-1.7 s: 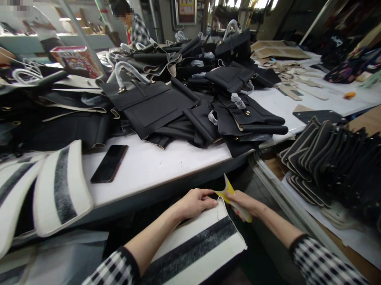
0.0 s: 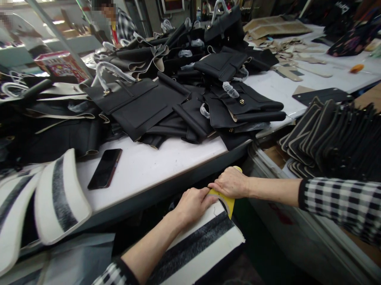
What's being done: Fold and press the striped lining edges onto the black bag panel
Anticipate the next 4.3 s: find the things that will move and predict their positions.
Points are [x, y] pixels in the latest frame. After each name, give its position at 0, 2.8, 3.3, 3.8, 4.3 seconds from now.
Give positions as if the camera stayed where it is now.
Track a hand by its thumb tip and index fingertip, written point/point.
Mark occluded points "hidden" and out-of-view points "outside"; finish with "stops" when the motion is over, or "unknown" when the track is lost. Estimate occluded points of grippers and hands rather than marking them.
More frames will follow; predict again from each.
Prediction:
yellow scraper tool: [229, 195] [118, 245] [121, 244] [124, 245] [136, 247]
black bag with white striped bottom lining: [192, 245] hidden outside [148, 281] [154, 277]
right hand: [209, 185]/[221, 188] [82, 280]/[114, 248] [85, 279]/[116, 248] [89, 276]/[119, 247] [102, 268]/[131, 247]

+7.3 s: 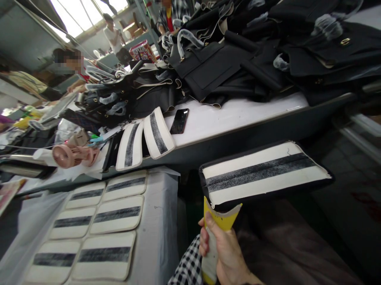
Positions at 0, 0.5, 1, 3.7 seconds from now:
yellow scraper tool: [215, 234] [220, 232] [223, 230] [236, 112]
black bag with white striped bottom lining: hidden [262, 175] [266, 175] [269, 176]

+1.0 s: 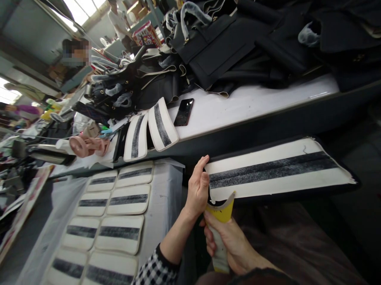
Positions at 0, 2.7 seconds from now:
yellow scraper tool: [220, 227] [245, 102]
left hand: [204, 173]/[209, 159] [209, 202]/[203, 164]
right hand: [206, 209]/[202, 224] [249, 113]/[257, 98]

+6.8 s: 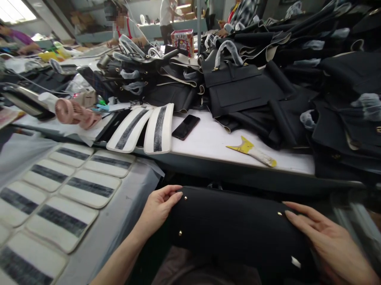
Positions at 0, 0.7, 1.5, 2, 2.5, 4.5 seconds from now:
black base panel with metal studs: [235, 230] [228, 222] [230, 224] [230, 218] [225, 223] [217, 224]
left hand: [183, 193]/[184, 190] [184, 192]/[182, 187] [187, 192]/[184, 188] [182, 190]/[184, 185] [188, 194]/[183, 189] [173, 213]/[171, 217]
right hand: [286, 212]/[283, 203] [280, 208]/[277, 201] [285, 212]/[281, 204] unknown

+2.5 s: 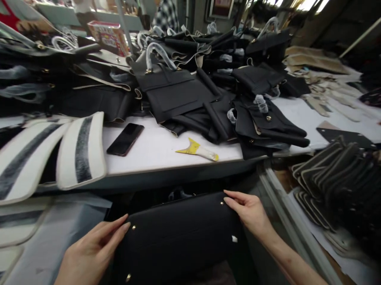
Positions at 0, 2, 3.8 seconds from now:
black base panel with metal studs: [179, 239] [168, 248] hidden
left hand: [128, 229]/[127, 221] [106, 267]/[108, 272] unknown
right hand: [224, 197]/[222, 191] [199, 250]/[199, 214] unknown

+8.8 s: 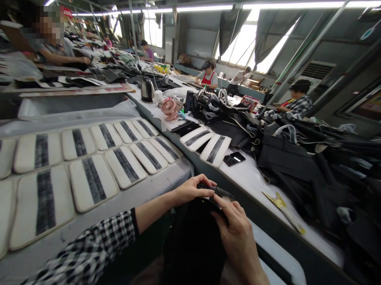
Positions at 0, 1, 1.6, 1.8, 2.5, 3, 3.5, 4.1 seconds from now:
black bag with white striped bottom lining: [182, 230] [203, 224] [175, 251] [175, 246] [185, 240] [221, 194] [207, 185] [187, 171]
black base panel with metal studs: [199, 245] outside [201, 255] [201, 251] [207, 253] [211, 248] [207, 251] [179, 211]
left hand: [214, 192]/[213, 188] [214, 201]/[215, 188] [204, 177]/[219, 184] [205, 178]/[220, 183] [216, 197]/[221, 185] [210, 194]/[213, 184] [230, 212]/[230, 207] [170, 160]/[165, 158]
right hand: [218, 209]/[212, 203] outside [217, 202]/[216, 204] [216, 200]/[215, 202] [232, 201]/[237, 192] [230, 221]/[227, 229] [221, 220]/[219, 226] [222, 269]/[218, 245]

